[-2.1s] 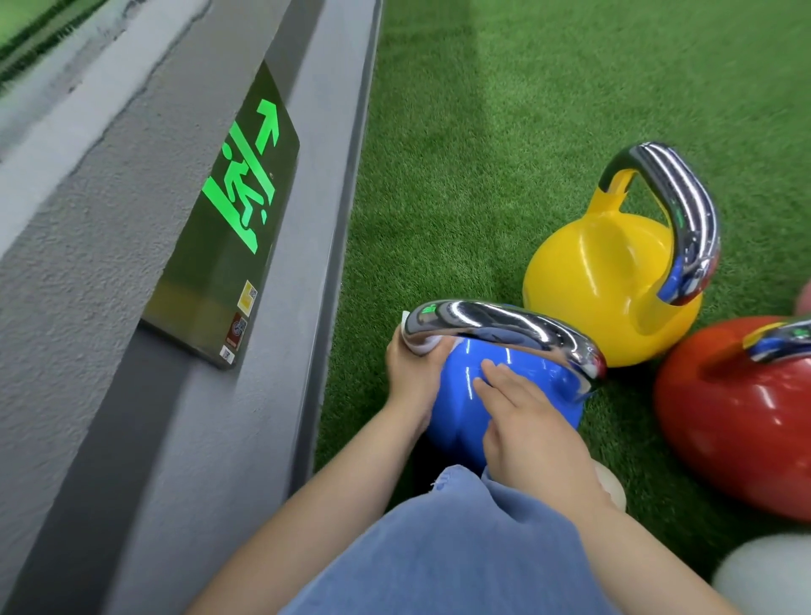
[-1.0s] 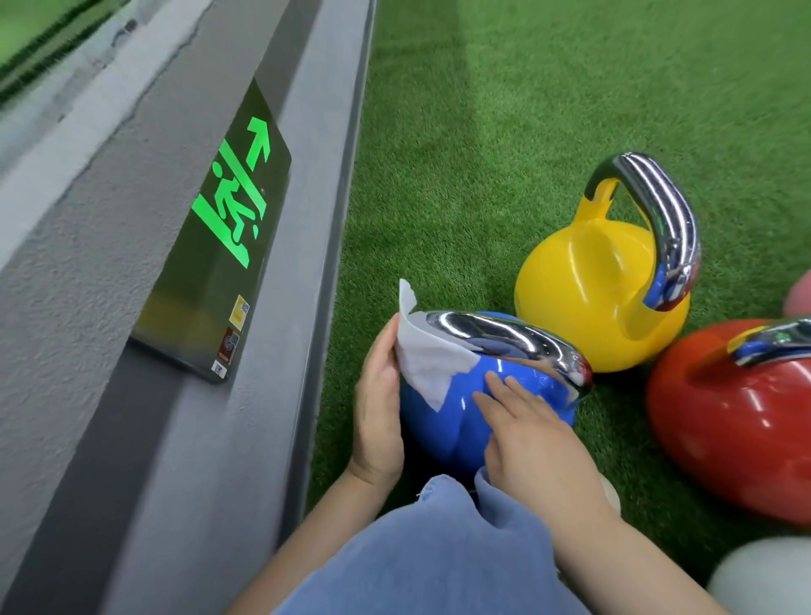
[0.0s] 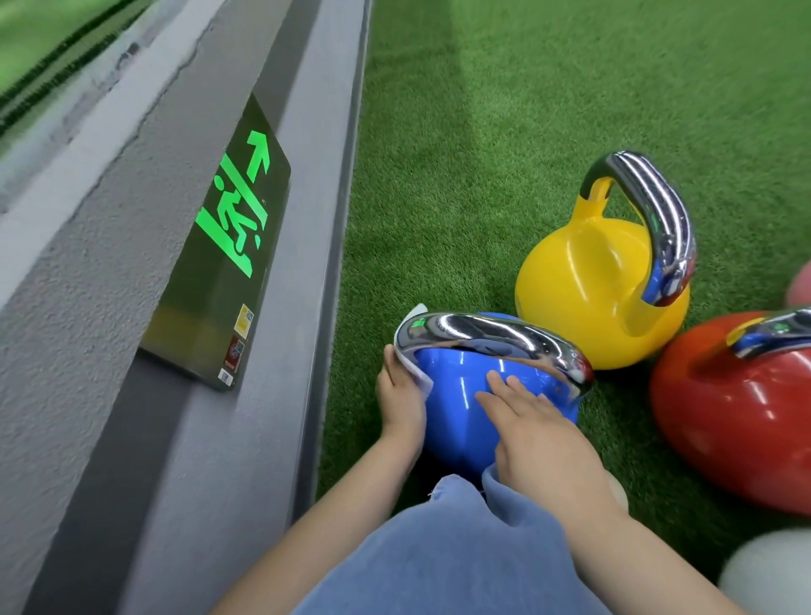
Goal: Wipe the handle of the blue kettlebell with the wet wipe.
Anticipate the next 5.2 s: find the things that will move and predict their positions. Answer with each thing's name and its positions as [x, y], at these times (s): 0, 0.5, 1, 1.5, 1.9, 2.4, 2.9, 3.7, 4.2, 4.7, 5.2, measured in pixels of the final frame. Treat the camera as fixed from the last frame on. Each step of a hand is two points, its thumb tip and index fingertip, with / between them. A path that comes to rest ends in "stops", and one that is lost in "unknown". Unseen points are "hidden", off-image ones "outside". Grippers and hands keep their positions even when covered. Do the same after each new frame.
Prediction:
white wet wipe: [408, 355] [420, 361] [410, 375] [455, 319] [487, 319] [452, 354] [417, 333] [527, 341] [552, 392] [570, 412] [580, 389]
left hand: [397, 355]/[397, 349] [431, 353]/[410, 364] [434, 378]/[420, 368] [445, 328]/[451, 302] [482, 339]/[481, 288] [477, 378]/[431, 296] [405, 340]/[415, 304] [477, 352]/[508, 330] [482, 355]/[514, 332] [482, 353]/[515, 333] [481, 348]/[508, 320]
right hand: [516, 439]/[478, 412] [510, 441]/[481, 415] [513, 438]/[482, 411] [536, 382]/[501, 345] [524, 344]/[509, 288] [474, 340]/[475, 322] [440, 332]/[442, 306] [531, 356]/[539, 315] [540, 378]/[555, 367] [551, 405]/[545, 368] [530, 402]/[518, 355]

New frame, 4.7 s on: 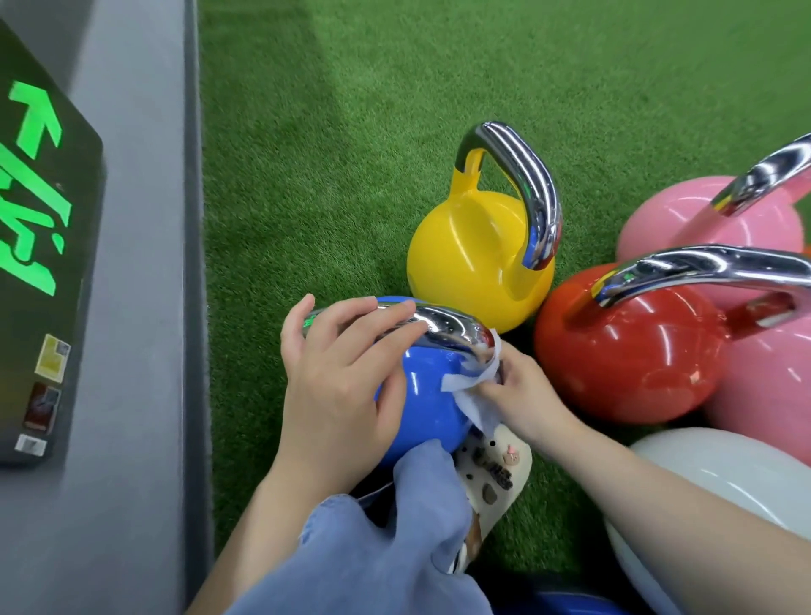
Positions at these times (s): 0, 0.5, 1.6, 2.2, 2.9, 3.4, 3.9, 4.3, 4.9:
white wet wipe: [476, 384] [485, 361] [373, 342] [453, 359] [339, 339] [393, 339] [336, 327] [298, 342] [318, 359]
left hand: [386, 344]/[419, 317] [385, 340]/[410, 304] [321, 295]/[340, 257] [422, 287]/[432, 273] [343, 340]/[352, 302] [393, 275]/[379, 317] [329, 281]/[340, 330] [314, 331]/[333, 326] [342, 356]/[326, 352]
right hand: [458, 380]/[448, 346] [440, 384]/[422, 338] [356, 319]/[360, 323] [391, 328]/[402, 326] [324, 350]/[338, 305] [374, 328]/[387, 340] [397, 254]/[391, 333] [417, 252]/[397, 325] [422, 251]/[403, 318]

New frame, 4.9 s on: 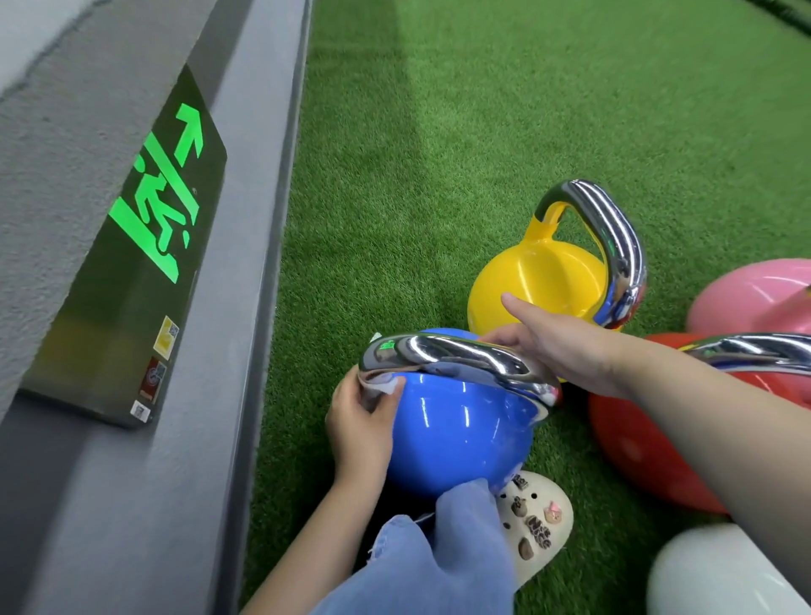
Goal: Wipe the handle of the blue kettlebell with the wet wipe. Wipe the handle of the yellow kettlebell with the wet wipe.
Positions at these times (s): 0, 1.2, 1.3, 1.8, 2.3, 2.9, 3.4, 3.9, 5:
white wet wipe: [379, 378] hidden hidden [700, 349] [690, 255] [611, 259] [590, 250] [615, 238] [628, 239]
yellow kettlebell with chrome handle: [545, 279] [545, 279] [545, 279] [545, 279] [545, 279] [545, 279] [553, 298] [563, 291] [563, 293]
left hand: [402, 379]/[387, 373] [524, 437]/[531, 385] [539, 421]/[536, 395] [755, 329]/[706, 345] [751, 203]/[754, 205] [583, 233]/[578, 212] [540, 206]/[595, 166] [557, 213]/[565, 194] [604, 223]/[561, 190]
right hand: [499, 293]/[467, 353] [669, 331]/[603, 386] [709, 337]/[643, 399] outside/[766, 376] [702, 220]/[715, 233] [640, 221]/[659, 195] [582, 249]/[603, 241] [614, 248]/[612, 224] [637, 242]/[645, 220]

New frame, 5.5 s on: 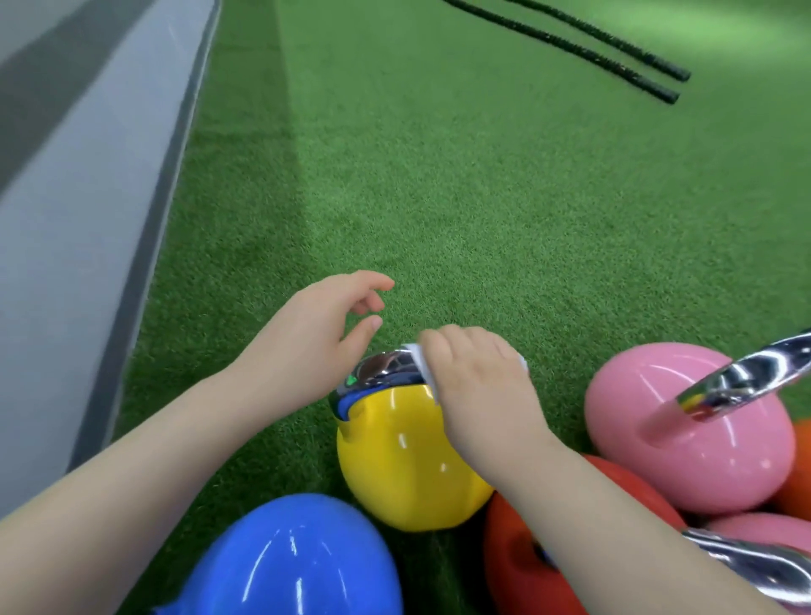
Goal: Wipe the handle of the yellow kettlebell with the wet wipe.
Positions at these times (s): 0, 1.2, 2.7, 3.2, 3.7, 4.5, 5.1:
white wet wipe: [424, 365] [473, 370] [353, 418] [351, 427] stops
yellow kettlebell with chrome handle: [413, 440] [414, 452] [435, 426] stops
left hand: [377, 318]/[397, 282] [489, 361]/[466, 336] [367, 422]/[367, 382] [358, 443]/[364, 364] [353, 443]/[343, 416] [370, 440]/[358, 412] [342, 442]/[365, 408]
right hand: [455, 376]/[440, 372] [446, 424]/[442, 398] [363, 465]/[355, 388] [354, 489]/[362, 400] [376, 457]/[378, 394] [359, 480]/[379, 390] [364, 427]/[355, 385]

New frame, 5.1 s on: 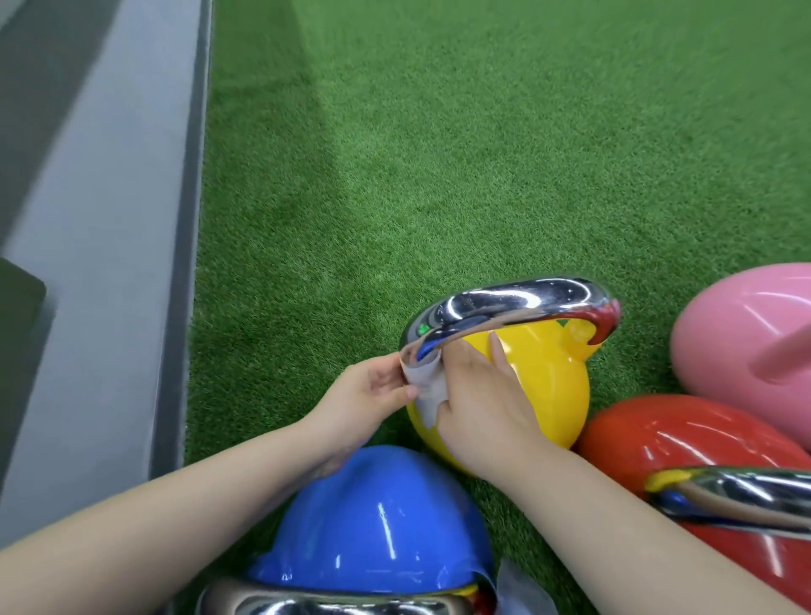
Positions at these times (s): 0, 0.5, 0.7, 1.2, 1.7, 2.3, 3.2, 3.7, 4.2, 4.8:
white wet wipe: [426, 382] [431, 358] [454, 338] [602, 319] [524, 298] [553, 294] [571, 294] [580, 294] [598, 318] [581, 339]
yellow kettlebell with chrome handle: [504, 378] [508, 374] [508, 379] [509, 399] [508, 397] [516, 397] [513, 395] [513, 388] stops
left hand: [415, 395]/[438, 359] [425, 360]/[430, 315] [455, 329]/[445, 273] [587, 305]/[592, 257] [514, 267]/[544, 207] [569, 297]/[553, 269] [487, 267]/[512, 231] [536, 272]/[542, 277] stops
right hand: [440, 378]/[424, 335] [442, 379]/[420, 315] [491, 363]/[475, 308] [592, 358]/[569, 327] [510, 290]/[484, 282] [578, 280]/[534, 277] [522, 310]/[515, 304] [574, 281]/[575, 295] [566, 310]/[567, 313] [543, 318]/[552, 330]

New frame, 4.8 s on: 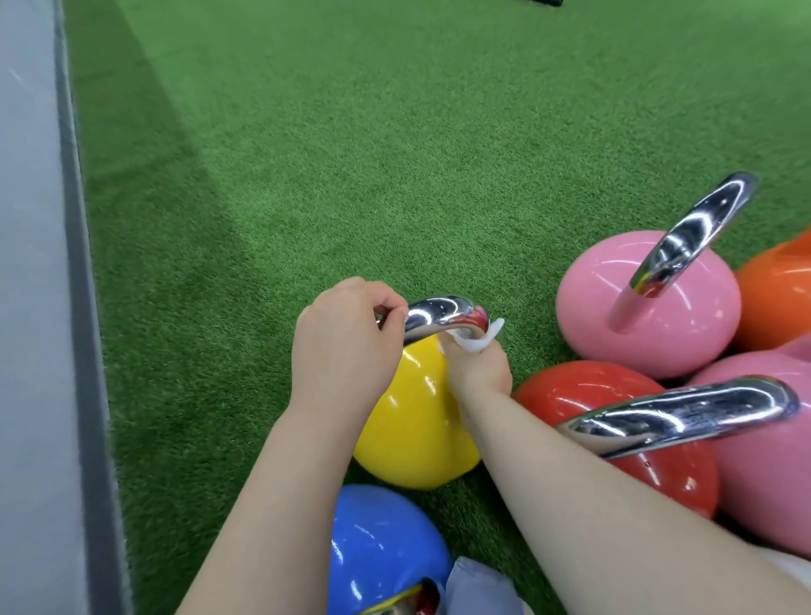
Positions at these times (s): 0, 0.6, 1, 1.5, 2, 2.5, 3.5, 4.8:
white wet wipe: [476, 339] [474, 357] [475, 332] [450, 307] [508, 364] [490, 331] [442, 290] [447, 322]
left hand: [401, 300]/[407, 307] [401, 302]/[410, 309] [401, 302]/[410, 309] [403, 303]/[408, 306] [404, 301]/[409, 306] [402, 305]/[408, 312] [397, 299]/[400, 283] [405, 275]/[405, 254]
right hand: [440, 330]/[453, 337] [459, 350]/[475, 357] [442, 327]/[452, 330] [442, 323]/[443, 323] [481, 362]/[485, 360] [457, 299]/[447, 321] [432, 248]/[425, 270] [439, 282]/[418, 299]

